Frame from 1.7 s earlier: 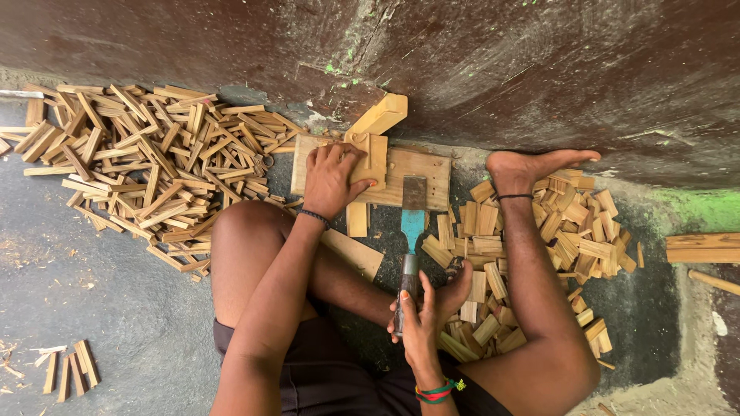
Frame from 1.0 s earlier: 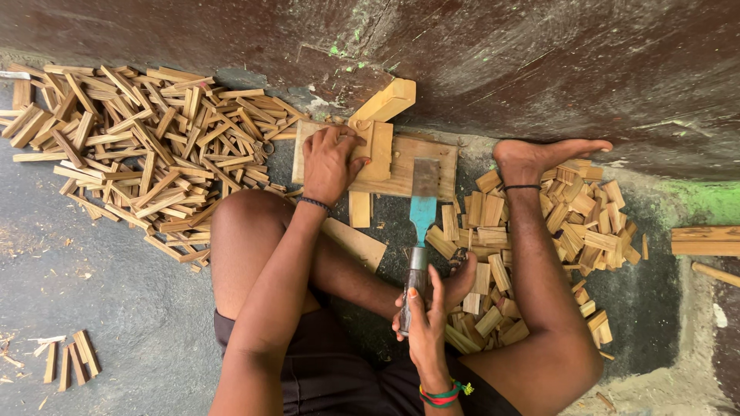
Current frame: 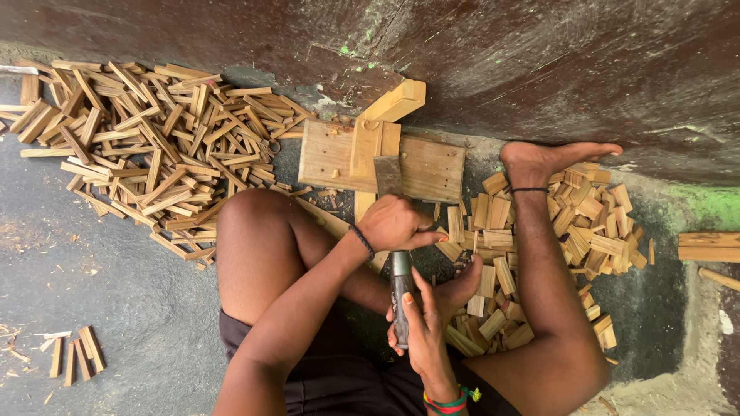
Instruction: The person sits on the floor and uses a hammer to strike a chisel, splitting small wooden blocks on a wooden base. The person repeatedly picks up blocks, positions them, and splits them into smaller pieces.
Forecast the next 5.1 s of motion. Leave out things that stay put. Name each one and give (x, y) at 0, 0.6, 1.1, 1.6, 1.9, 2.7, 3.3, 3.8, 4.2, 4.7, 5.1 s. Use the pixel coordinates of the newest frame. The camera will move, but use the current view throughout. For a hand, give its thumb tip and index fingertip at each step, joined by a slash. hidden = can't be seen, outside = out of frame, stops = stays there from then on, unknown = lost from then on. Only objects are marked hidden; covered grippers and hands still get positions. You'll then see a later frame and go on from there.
wide chisel with teal blade and dark handle: (398, 245) (393, 237) (392, 226) (390, 206) (389, 207) (424, 229) stops
thin wooden stick: (379, 140) (379, 140) (379, 140) (379, 140) (379, 140) (379, 140) (335, 118) (335, 135) (325, 138) (51, 314) (52, 360)
left hand: (441, 240)/(414, 233) (432, 234)/(404, 224) (432, 225)/(403, 214) (431, 209)/(404, 195) (430, 208)/(420, 184) (389, 170)/(364, 150) (337, 133)/(327, 138) (331, 147)/(319, 149) (320, 145)/(311, 146) (65, 328)/(59, 338) (78, 328)/(16, 351)
right hand: (406, 294)/(410, 268) (390, 289)/(401, 263) (387, 276)/(398, 251) (382, 254)/(393, 231) (390, 252)/(396, 230) (412, 270)/(419, 257) (460, 274)/(488, 246) (626, 161)/(588, 151) (623, 159)/(592, 147) (378, 273)/(378, 251) (424, 229)/(420, 214)

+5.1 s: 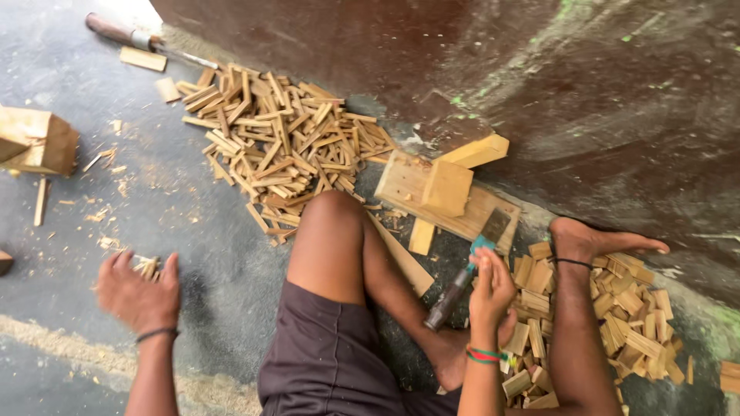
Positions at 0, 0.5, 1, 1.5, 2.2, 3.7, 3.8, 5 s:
wide chisel with teal blade and dark handle: (472, 266) (472, 266) (472, 266) (470, 270) (473, 274) (478, 274) (483, 274) (473, 294)
thin wooden stick: hidden hidden hidden hidden (460, 201) (463, 189) stops
left hand: (174, 263)/(129, 264) (319, 151)/(316, 145) (323, 150)/(315, 148) (356, 164)/(353, 159) (453, 188)/(465, 187) (453, 211)/(453, 165) (454, 210)/(454, 166) (510, 303)/(507, 281)
right hand: (483, 264)/(480, 251) (477, 291)/(476, 287) (464, 296)/(463, 294) (455, 294)/(463, 291) (453, 297)/(463, 294) (463, 309)/(457, 298) (473, 313)/(462, 300) (463, 345)/(471, 324)

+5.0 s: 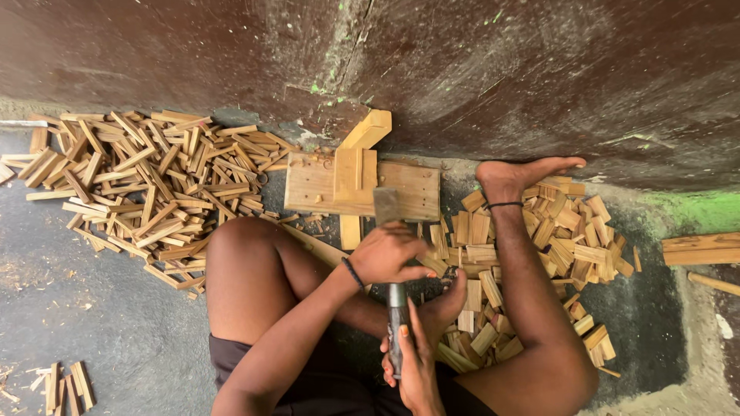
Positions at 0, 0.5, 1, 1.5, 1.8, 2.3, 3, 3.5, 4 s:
wide chisel with teal blade and dark handle: (394, 277) (385, 273) (382, 269) (378, 266) (375, 259) (372, 223) (369, 230) (394, 268) (384, 278)
left hand: (430, 275)/(425, 252) (420, 261)/(405, 257) (416, 255)/(403, 250) (409, 247)/(402, 242) (406, 242)/(397, 238) (401, 208)/(392, 205) (403, 213)/(392, 208) (434, 263)/(418, 258) (426, 267)/(411, 264)
right hand: (404, 327)/(410, 300) (398, 321)/(402, 297) (396, 318)/(400, 295) (380, 318)/(393, 293) (372, 310)/(385, 284) (365, 263)/(378, 242) (365, 270)/(377, 247) (397, 314)/(407, 286) (401, 321)/(403, 296)

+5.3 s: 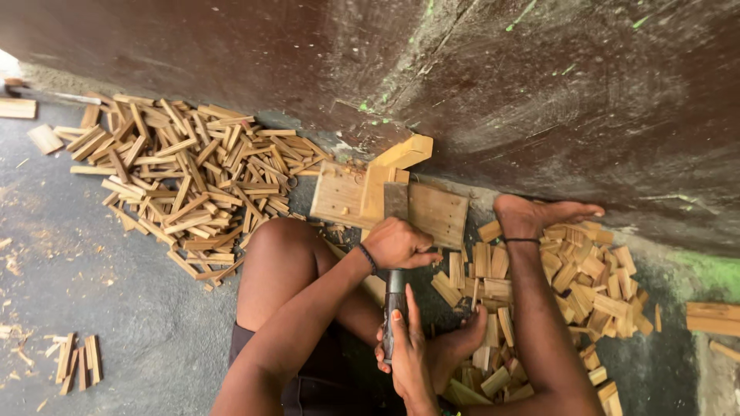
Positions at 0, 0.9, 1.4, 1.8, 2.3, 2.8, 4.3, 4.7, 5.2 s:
wide chisel with teal blade and dark handle: (397, 265) (388, 242) (410, 277) (407, 291) (402, 288) (398, 285) (389, 247) (388, 237) (424, 259)
left hand: (436, 256)/(412, 247) (433, 236)/(414, 224) (454, 284)/(440, 268) (449, 288)/(426, 280) (444, 281)/(426, 274) (438, 276)/(420, 269) (431, 244)/(415, 241) (431, 233)/(417, 223) (469, 266)/(450, 253)
right hand: (396, 310)/(408, 285) (387, 279)/(397, 256) (415, 325)/(424, 298) (416, 343)/(424, 313) (414, 335)/(420, 308) (398, 338)/(411, 308) (384, 289)/(399, 264) (378, 279)/(393, 254) (420, 307)/(427, 281)

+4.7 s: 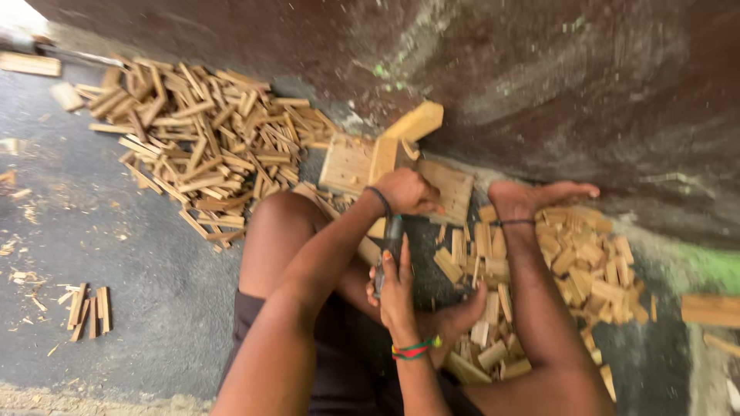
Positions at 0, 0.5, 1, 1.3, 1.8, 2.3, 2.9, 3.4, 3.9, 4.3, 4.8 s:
wide chisel with teal blade and dark handle: (397, 215) (432, 235) (409, 241) (411, 236) (407, 232) (397, 215) (463, 244) (446, 256) (436, 261) (425, 260) (423, 259)
left hand: (439, 212)/(425, 203) (475, 241)/(457, 230) (450, 238)/(430, 232) (453, 231)/(425, 227) (446, 226)/(421, 223) (435, 214)/(428, 211) (400, 187)/(396, 160) (398, 190)/(394, 163) (396, 185)/(394, 166) (396, 184)/(392, 169) (397, 200)/(392, 161)
right hand: (386, 253)/(401, 233) (426, 280)/(433, 259) (408, 285)/(418, 263) (406, 282)/(418, 259) (398, 278)/(412, 257) (387, 253)/(395, 237) (448, 283)/(446, 275) (432, 294)/(438, 280) (424, 300)/(431, 286) (415, 301)/(421, 287) (413, 299)/(421, 284)

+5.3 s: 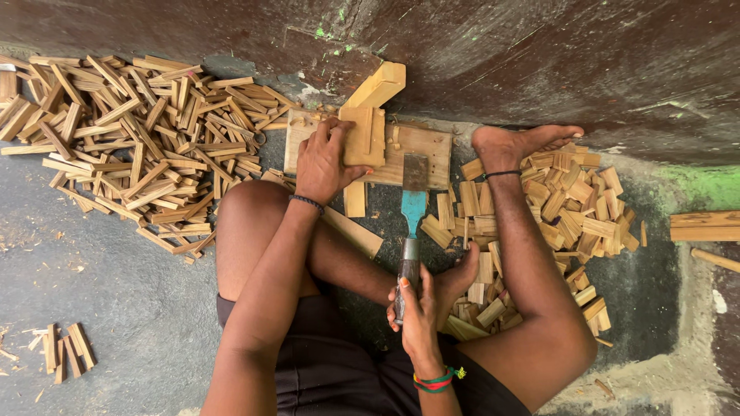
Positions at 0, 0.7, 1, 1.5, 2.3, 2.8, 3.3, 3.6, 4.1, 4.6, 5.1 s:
wide chisel with teal blade and dark handle: (413, 236) (413, 247) (387, 250) (386, 244) (387, 241) (384, 241) (379, 238) (376, 216) (383, 194) (393, 229) (395, 243)
left hand: (367, 172)/(350, 124) (392, 171)/(366, 122) (440, 240)/(426, 221) (434, 227)/(415, 221) (432, 219)/(414, 216) (430, 209)/(404, 210) (429, 204)/(400, 202) (430, 184)/(403, 179) (438, 180)/(414, 168) (439, 229)/(415, 219) (437, 237)/(416, 232)
right hand: (405, 279)/(412, 261) (411, 295)/(419, 272) (398, 301)/(400, 280) (400, 297)/(398, 276) (400, 293)/(397, 273) (387, 293)/(391, 275) (378, 287)/(380, 269) (371, 256)/(371, 255) (383, 238)/(377, 238) (395, 275)/(391, 262) (407, 286)/(392, 281)

